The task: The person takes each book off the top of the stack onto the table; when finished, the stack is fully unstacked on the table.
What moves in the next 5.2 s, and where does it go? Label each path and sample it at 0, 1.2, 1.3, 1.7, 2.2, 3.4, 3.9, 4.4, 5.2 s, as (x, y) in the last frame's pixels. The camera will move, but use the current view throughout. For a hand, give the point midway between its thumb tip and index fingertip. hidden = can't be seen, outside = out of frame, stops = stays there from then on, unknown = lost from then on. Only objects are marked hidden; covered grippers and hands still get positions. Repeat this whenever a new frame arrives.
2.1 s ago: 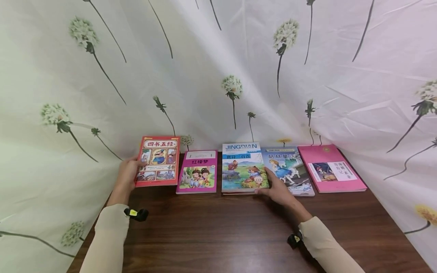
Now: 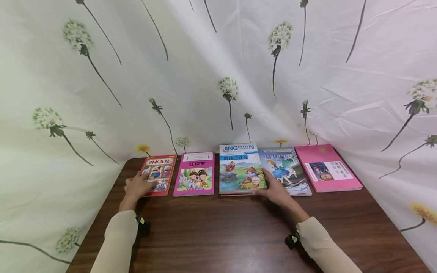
blue and white JINGDIAN book: (241, 168) (241, 168) (241, 168) (241, 168) (241, 168) (239, 166) (231, 169) (218, 167) (186, 173)
left hand: (143, 177) (179, 164) (184, 164) (206, 170) (216, 179) (215, 174) (208, 166) (197, 161) (168, 168)

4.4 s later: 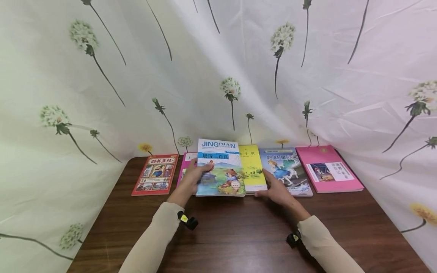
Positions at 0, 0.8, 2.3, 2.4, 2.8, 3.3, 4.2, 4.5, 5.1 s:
blue and white JINGDIAN book: (220, 167) (188, 172) (134, 220) (134, 222) (135, 231) (134, 233) (133, 232) (134, 232) (128, 233)
left hand: (198, 160) (170, 167) (118, 212) (117, 214) (117, 226) (130, 225) (144, 226) (144, 227) (171, 195)

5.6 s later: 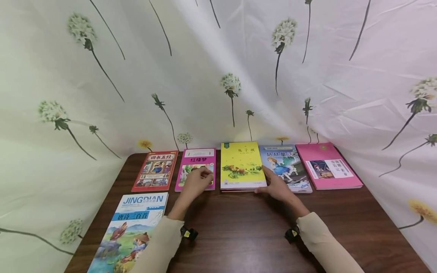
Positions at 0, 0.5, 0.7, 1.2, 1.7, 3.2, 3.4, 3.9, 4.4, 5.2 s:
yellow book: (242, 165) (242, 165) (242, 164) (242, 164) (233, 159) (205, 160) (202, 164) (193, 176) (184, 192) (184, 226)
left hand: (204, 175) (215, 171) (220, 174) (221, 173) (211, 162) (182, 157) (178, 159) (167, 166) (163, 178) (166, 209)

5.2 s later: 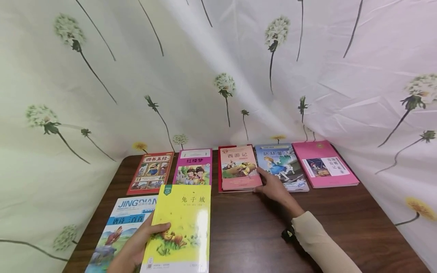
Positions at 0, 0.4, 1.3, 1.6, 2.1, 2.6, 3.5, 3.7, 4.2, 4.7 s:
yellow book: (180, 229) (182, 233) (188, 232) stops
left hand: (161, 212) (163, 219) (180, 230) (183, 234) (191, 209) (213, 180) (217, 179) stops

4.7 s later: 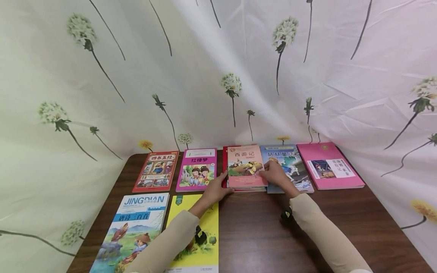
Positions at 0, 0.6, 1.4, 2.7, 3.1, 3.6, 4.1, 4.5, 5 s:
salmon pink Journey to the West book: (247, 166) (255, 162) (261, 169) (257, 218) (254, 229) (251, 231) stops
right hand: (253, 171) (260, 162) (269, 168) (266, 219) (263, 231) (259, 232) (259, 228) (258, 226) (262, 210)

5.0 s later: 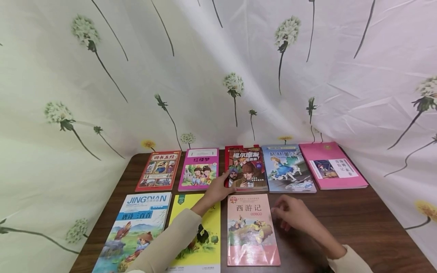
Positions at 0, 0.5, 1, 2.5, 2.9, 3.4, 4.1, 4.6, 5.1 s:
dark red Sherlock Holmes book: (247, 168) (247, 168) (246, 168) (252, 164) (258, 161) (268, 160) (284, 165) (290, 168) (300, 175)
right hand: (264, 209) (264, 171) (255, 165) (253, 164) (258, 159) (267, 153) (284, 158) (293, 165) (304, 169)

